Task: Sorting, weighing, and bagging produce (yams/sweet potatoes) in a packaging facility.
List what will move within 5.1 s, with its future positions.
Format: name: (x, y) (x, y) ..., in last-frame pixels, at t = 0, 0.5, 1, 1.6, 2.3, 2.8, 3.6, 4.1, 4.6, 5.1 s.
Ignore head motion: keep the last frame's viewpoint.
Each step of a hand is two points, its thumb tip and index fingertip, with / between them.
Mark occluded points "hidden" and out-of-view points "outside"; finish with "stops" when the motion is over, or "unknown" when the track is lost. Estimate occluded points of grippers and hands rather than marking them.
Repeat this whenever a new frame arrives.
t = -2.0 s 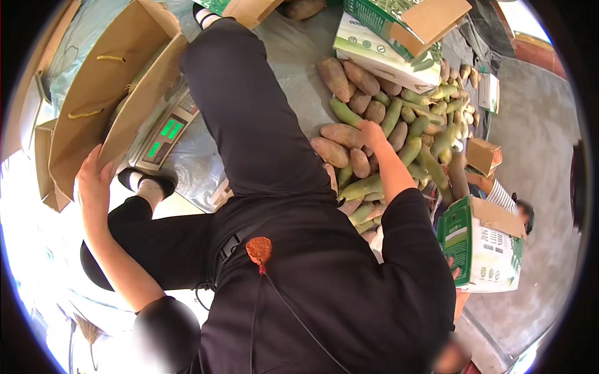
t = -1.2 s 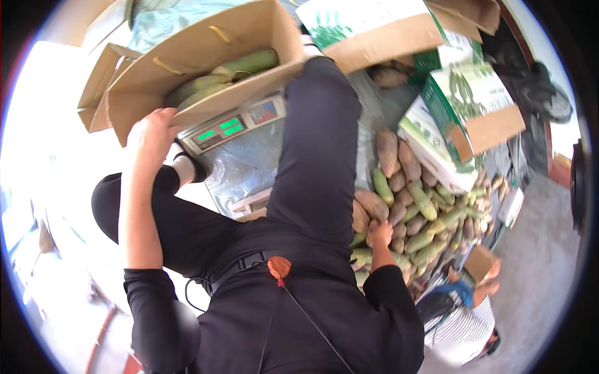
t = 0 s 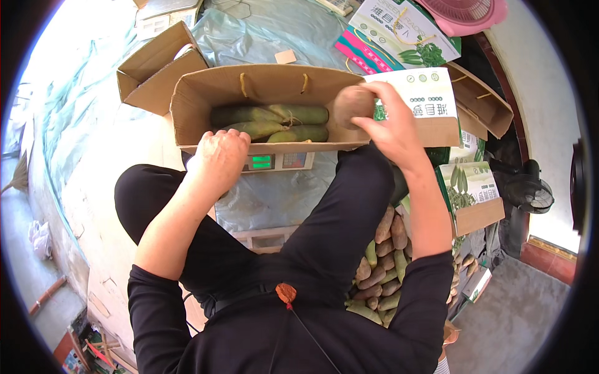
cardboard gift box with yellow handles: (271, 108) (283, 113) (278, 116) (288, 112) (279, 110) (275, 110) (278, 115) (274, 114) (283, 112) (286, 116)
brown sweet potato: (354, 105) (311, 108) stops
long green radish: (349, 305) (349, 305) (349, 305) (352, 309) (368, 290) (434, 141) (259, 101) stops
left hand: (233, 152)/(237, 148) (235, 152)/(238, 134) (227, 141)/(233, 121) (233, 140)/(240, 120) (229, 151)/(227, 138) (232, 148)/(226, 142) (230, 147)/(233, 130) (216, 142)/(222, 125) (231, 139)/(233, 122) (246, 149)/(244, 128)
right hand: (359, 115)/(367, 86) (405, 156)/(411, 141) (373, 266)/(377, 263) (366, 312)/(363, 321) (377, 293)/(369, 292) (420, 183)/(434, 158) (403, 152)/(409, 135) (336, 265)/(340, 261) (363, 283)/(366, 282) (370, 300)/(374, 297)

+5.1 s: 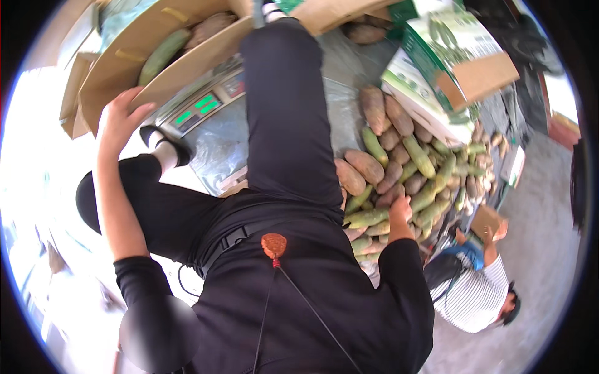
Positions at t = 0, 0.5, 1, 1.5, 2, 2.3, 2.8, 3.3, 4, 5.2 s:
cardboard gift box with yellow handles: (167, 54) (162, 58) (156, 56) (159, 60) (159, 61) (160, 62) (165, 52) (161, 57) (149, 66) (146, 286)
slender reddish sweet potato: (390, 195) (390, 199) (358, 12) (279, 13) (233, 21) stops
left hand: (149, 105)/(143, 90) (150, 113)/(142, 91) (150, 117)/(142, 91) (145, 119)/(141, 92) (144, 110)/(137, 87) (145, 110)/(139, 88) (136, 106)/(132, 86) (80, 94)/(71, 86) (107, 113)/(111, 121) (179, 287)/(181, 288)
right hand: (396, 204)/(401, 199) (397, 198)/(405, 190) (390, 33)/(400, 8) (317, 11)/outside (354, 164)/(350, 161) (339, 168)/(339, 172) (330, 163)/(329, 159) (344, 56)/(344, 52) outside (153, 210)/(154, 198)

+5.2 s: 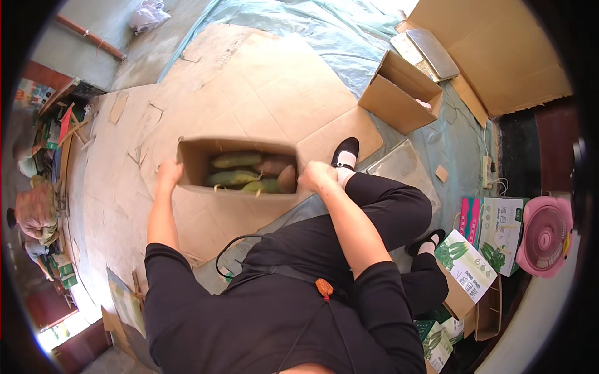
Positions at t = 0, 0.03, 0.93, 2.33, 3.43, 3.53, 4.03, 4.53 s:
cardboard gift box with yellow handles: (238, 168) (236, 173) (233, 177) (256, 207) stops
green and white printed gift box: (436, 346) (436, 346) (436, 346) (436, 346) (424, 357) (424, 357) (459, 356) (503, 234)
left hand: (182, 162)/(178, 161) (181, 165)/(177, 165) (301, 184)/(301, 175) (257, 189)/(261, 191) (449, 221)/(453, 222) (445, 214)/(449, 215) (442, 214)/(447, 213) (418, 238)/(423, 234)
right hand: (304, 170)/(312, 169) (301, 177)/(309, 175) (464, 287)/(461, 286) (404, 329)/(405, 328) (418, 357)/(417, 357) (419, 358)/(418, 357) (438, 359)/(438, 360) (462, 286)/(466, 284)

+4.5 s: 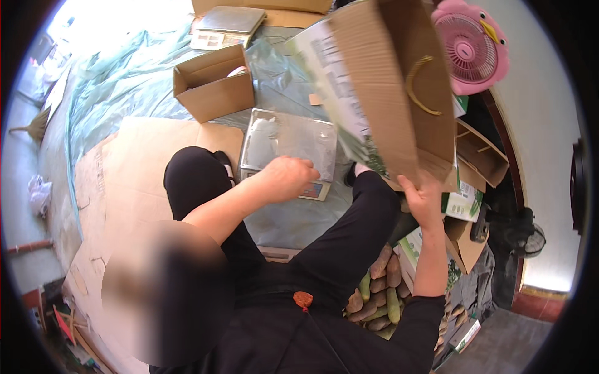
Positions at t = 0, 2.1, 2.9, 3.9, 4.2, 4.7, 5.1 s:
green and white printed gift box: (384, 93) (318, 125) (306, 126) (306, 127) (304, 127) (309, 126) (302, 125)
left hand: (308, 184)/(312, 175) (290, 151)/(298, 139) (286, 159)/(293, 144) (287, 157)/(294, 143) (288, 158)/(293, 145) (288, 162)/(293, 146) (287, 163)/(292, 146)
right hand: (402, 178)/(406, 171) (334, 255)/(331, 257) (320, 228)/(318, 230) (350, 239)/(348, 238) (356, 241)/(355, 239) (360, 238)/(359, 234) (361, 234)/(360, 230)

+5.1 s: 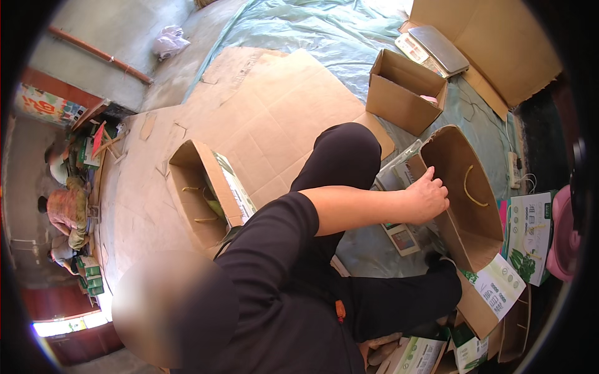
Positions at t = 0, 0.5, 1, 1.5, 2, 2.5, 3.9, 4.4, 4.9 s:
green and white printed gift box: (459, 198) (461, 199) (462, 201) (455, 199) (454, 204) (450, 215) (452, 207) stops
pinkish-brown sweet potato: hidden (409, 336) (504, 296) (443, 189) (419, 198) (423, 203) stops
pinkish-brown sweet potato: hidden hidden hidden hidden hidden (375, 347) (337, 340) (422, 330) (493, 236)
left hand: (425, 213)/(438, 205) (427, 208)/(439, 204) (427, 204)/(435, 203) (417, 199)/(423, 201) (418, 199)/(421, 202) (424, 193)/(428, 195) (417, 196)/(422, 198) (414, 199)/(417, 202) (414, 200)/(417, 203)
right hand: (398, 308)/(400, 304) (410, 334)/(418, 333) (503, 321)/(511, 314) (452, 196)/(459, 188) (420, 196)/(424, 186) (470, 293)/(475, 288) (333, 330)/(339, 331) (414, 330)/(428, 335) (484, 243)/(503, 223)

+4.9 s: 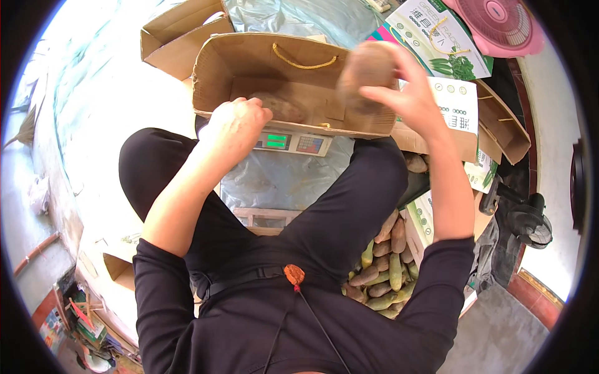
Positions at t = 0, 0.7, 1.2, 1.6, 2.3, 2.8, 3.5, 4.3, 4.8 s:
green and white printed gift box: (295, 86) (303, 88) (310, 93) (307, 88) (307, 87) (303, 87) (291, 86) (302, 92) (312, 97)
pinkish-brown sweet potato: (367, 77) (316, 97) stops
large brown sweet potato: (387, 225) (387, 225) (387, 225) (383, 220) (357, 217) (358, 188) (353, 84) (326, 115) (326, 115)
left hand: (250, 126)/(257, 124) (249, 121)/(261, 117) (250, 116)/(257, 110) (249, 112)/(256, 107) (252, 117)/(256, 113) (249, 124)/(260, 119) (253, 133)/(260, 131) (257, 130)/(268, 128) (260, 123)/(269, 118)
right hand: (368, 90)/(373, 49) (319, 90)/(316, 67) (404, 185)/(406, 182) (374, 233)/(386, 236) (351, 227)/(370, 212) (356, 216)/(372, 213) (365, 114)/(369, 69) (351, 95)/(347, 74) (400, 216)/(405, 210)

